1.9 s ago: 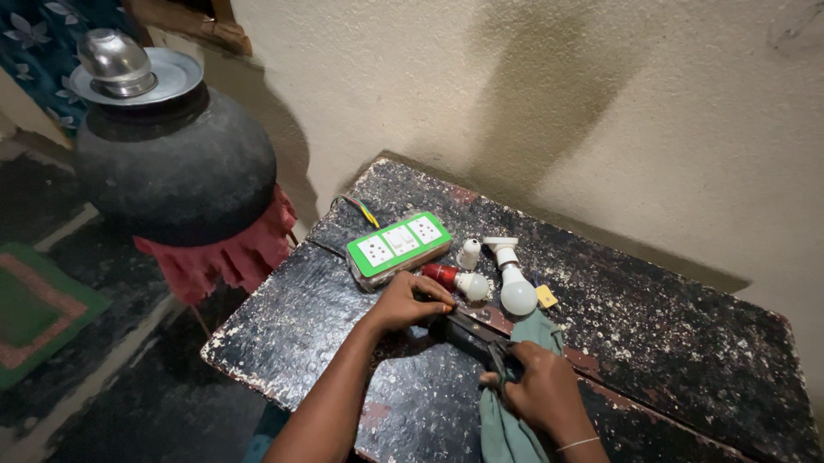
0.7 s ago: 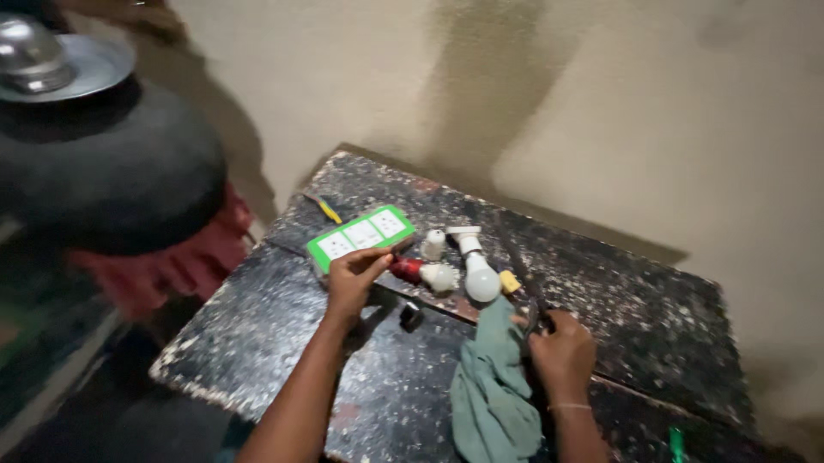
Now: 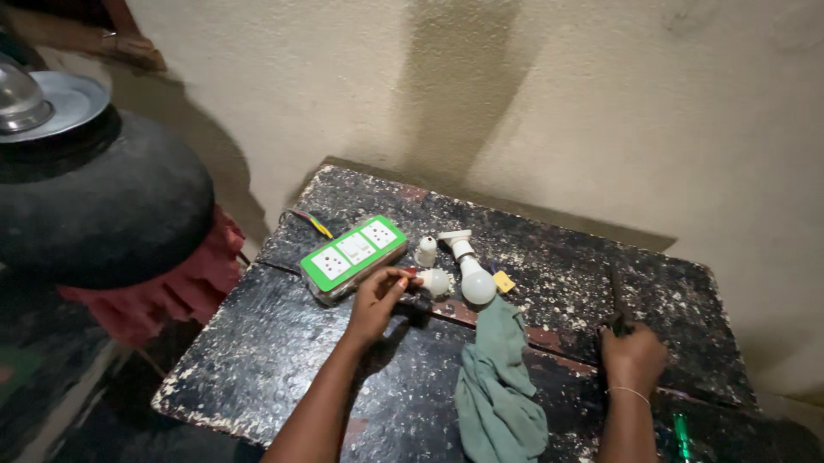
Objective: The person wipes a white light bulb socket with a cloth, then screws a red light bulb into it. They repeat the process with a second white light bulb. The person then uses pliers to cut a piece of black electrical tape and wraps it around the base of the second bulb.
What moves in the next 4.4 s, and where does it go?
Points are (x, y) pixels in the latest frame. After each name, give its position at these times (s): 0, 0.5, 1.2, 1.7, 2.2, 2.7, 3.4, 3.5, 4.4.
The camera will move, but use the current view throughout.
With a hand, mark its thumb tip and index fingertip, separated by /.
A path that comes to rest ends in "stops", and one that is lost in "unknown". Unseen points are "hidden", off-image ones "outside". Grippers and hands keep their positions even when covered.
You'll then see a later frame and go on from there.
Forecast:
roll of black electrical tape: (418, 316) (422, 314) (473, 320) (477, 322) (435, 330) hidden hidden hidden hidden
short piece of black tape: (415, 273) (422, 259) (460, 278) (471, 285) hidden hidden hidden hidden hidden
left hand: (405, 281)/(411, 276) (430, 323)/(419, 258) (455, 348)/(458, 281) (456, 351)/(464, 281) (448, 332)/(456, 279) (457, 327)/(484, 302) (456, 326)/(480, 299) (454, 324)/(479, 298) (447, 324)/(473, 299)
right hand: (605, 331)/(625, 329) (557, 310)/(579, 298) (462, 353)/(469, 308) (465, 346)/(471, 315) (465, 347)/(464, 334) (327, 378)/(322, 370) (323, 380)/(319, 376) (326, 377)/(318, 375) (323, 381)/(320, 381)

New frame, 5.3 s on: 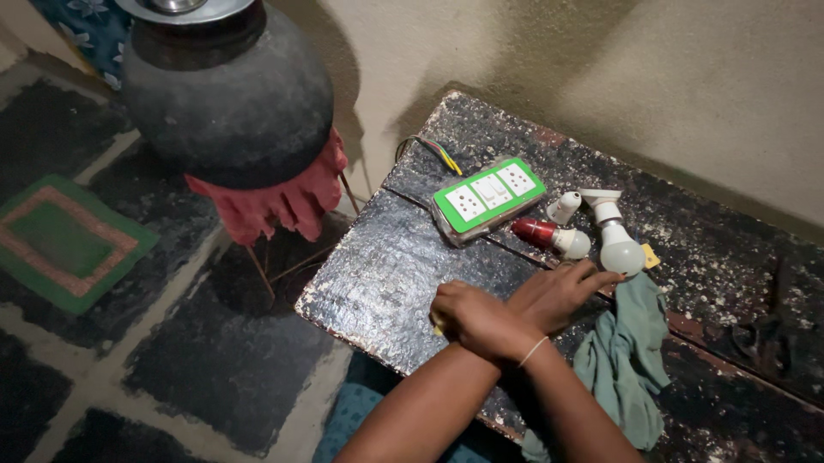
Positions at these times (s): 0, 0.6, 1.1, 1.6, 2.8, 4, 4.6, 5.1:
small yellow paper tab: (438, 328) (606, 264) (578, 278) (577, 281) (582, 279) (567, 280) (564, 275) (562, 269)
short piece of black tape: hidden (577, 220) (580, 220) (585, 224) (582, 223) (589, 227) (561, 213) (539, 203)
left hand: (571, 293)/(617, 273) (579, 295)/(574, 222) (569, 298)/(577, 219) (563, 292)/(585, 221) (565, 292)/(579, 221) (569, 295)/(592, 225) (566, 273)/(555, 214) (557, 266)/(529, 204)
right hand: (444, 328)/(443, 321) (609, 266)/(609, 265) (589, 277)/(585, 276) (588, 279)/(583, 277) (590, 277)/(586, 275) (573, 281)/(574, 282) (569, 276)/(566, 276) (573, 296)/(560, 264)

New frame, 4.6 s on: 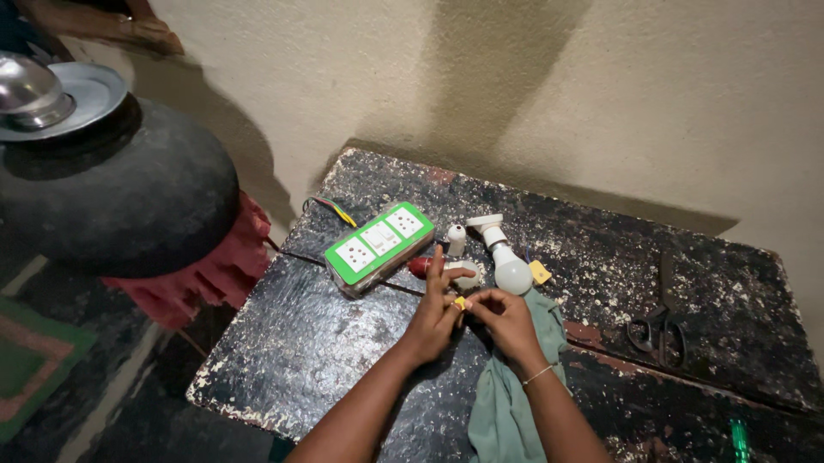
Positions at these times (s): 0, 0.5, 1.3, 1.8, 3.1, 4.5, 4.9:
roll of black electrical tape: (462, 315) (456, 309) (559, 271) (569, 293) (588, 297) stops
small yellow paper tab: (460, 304) (452, 299) (554, 261) hidden hidden hidden hidden
short piece of black tape: (440, 246) (419, 240) (452, 262) (460, 281) (478, 290) hidden hidden
left hand: (457, 302)/(434, 248) (447, 297)/(410, 243) (442, 287)/(450, 262) (448, 287)/(460, 276) (448, 283)/(468, 292) (520, 255)/(520, 237) (528, 282)/(535, 266)
right hand: (469, 303)/(468, 303) (470, 323)/(451, 294) (550, 277)/(562, 265) (558, 290)/(564, 281) (488, 291)/(488, 291) (538, 264)/(538, 263) (533, 264)/(539, 259)

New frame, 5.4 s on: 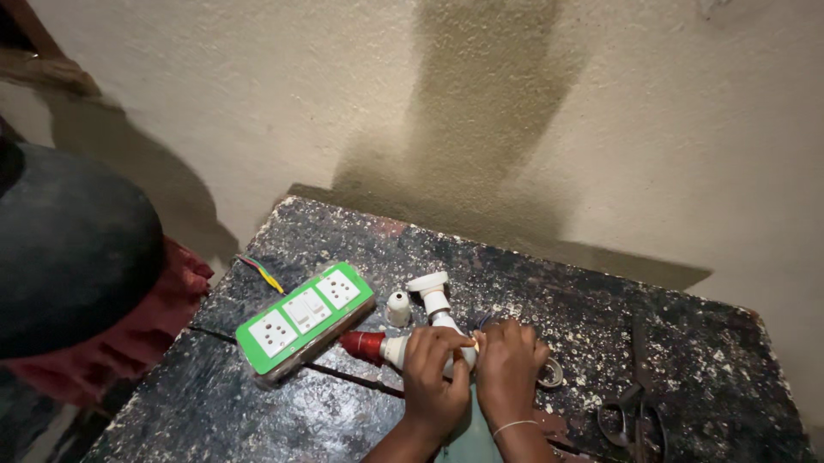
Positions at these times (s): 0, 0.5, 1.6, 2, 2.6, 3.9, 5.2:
yellow two-pin plug with wires: (478, 342) (488, 341) (441, 318) (444, 319) (436, 319) (442, 323) (468, 323)
short piece of black tape: hidden hidden (469, 323) (462, 326) (458, 329) (479, 319) (488, 316)
left hand: (458, 357)/(464, 344) (457, 356)/(466, 347) (446, 337)/(454, 315) (450, 334)/(451, 326) (443, 330)/(441, 327) (444, 340)/(446, 305) (468, 343)/(444, 292)
right hand: (479, 337)/(486, 333) (500, 320)/(503, 323) (471, 334)/(473, 329) (461, 335)/(463, 331) (461, 338)/(462, 332) (486, 324)/(486, 317) (496, 321)/(499, 312)

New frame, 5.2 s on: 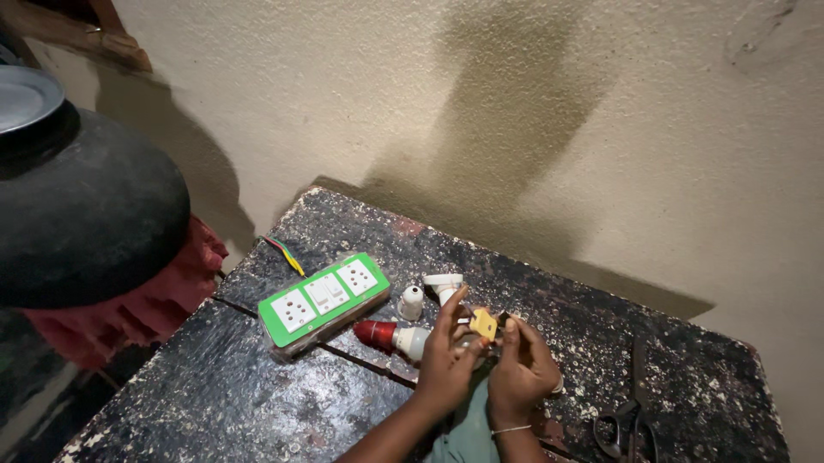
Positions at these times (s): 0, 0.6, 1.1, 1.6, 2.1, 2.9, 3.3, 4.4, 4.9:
yellow two-pin plug with wires: (483, 323) (477, 328) (475, 322) (475, 322) (468, 316) (460, 309) (465, 309) stops
short piece of black tape: (502, 319) (486, 322) (483, 320) (481, 317) (478, 314) (471, 310) (475, 313) (471, 319) (470, 323)
left hand: (481, 342)/(463, 291) (472, 347)/(469, 298) (472, 341)/(468, 295) (475, 340)/(470, 296) (467, 335)/(455, 289) (463, 323)/(441, 284) (467, 321)/(446, 282) (459, 321)/(458, 285) (459, 323)/(464, 292)
right hand: (510, 324)/(513, 316) (490, 331)/(492, 323) (487, 327)/(487, 319) (487, 327)/(485, 318) (486, 340)/(480, 315) (480, 353)/(472, 321) (480, 352)/(480, 324) (485, 346)/(477, 324) (477, 338)/(473, 326)

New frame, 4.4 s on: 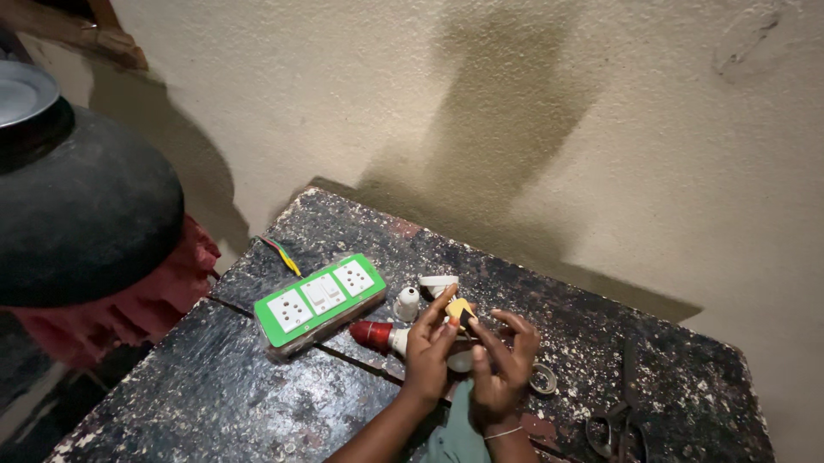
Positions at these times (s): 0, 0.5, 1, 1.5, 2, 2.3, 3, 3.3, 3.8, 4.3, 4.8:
yellow two-pin plug with wires: (460, 311) (461, 315) (464, 318) (464, 322) (464, 321) (469, 323) (469, 321) (460, 317) (475, 349) (438, 394) (448, 405)
short piece of black tape: (467, 319) (467, 323) (469, 329) (473, 328) (472, 323) (477, 321) (474, 328) (466, 324) (486, 345) (466, 381) (447, 417)
left hand: (456, 321)/(455, 285) (455, 323)/(460, 292) (462, 326)/(466, 297) (463, 330)/(468, 300) (464, 329)/(465, 300) (468, 334)/(471, 304) (462, 328)/(468, 300) (454, 324)/(455, 296) (482, 359)/(466, 333) (438, 402)/(436, 365) (441, 391)/(452, 374)
right hand: (481, 346)/(474, 324) (473, 338)/(469, 326) (473, 339)/(472, 325) (476, 339)/(476, 327) (482, 344)/(480, 333) (474, 337)/(478, 331) (493, 334)/(485, 314) (485, 333)/(478, 315) (500, 349)/(495, 325) (490, 380)/(482, 368) (450, 440)/(462, 415)

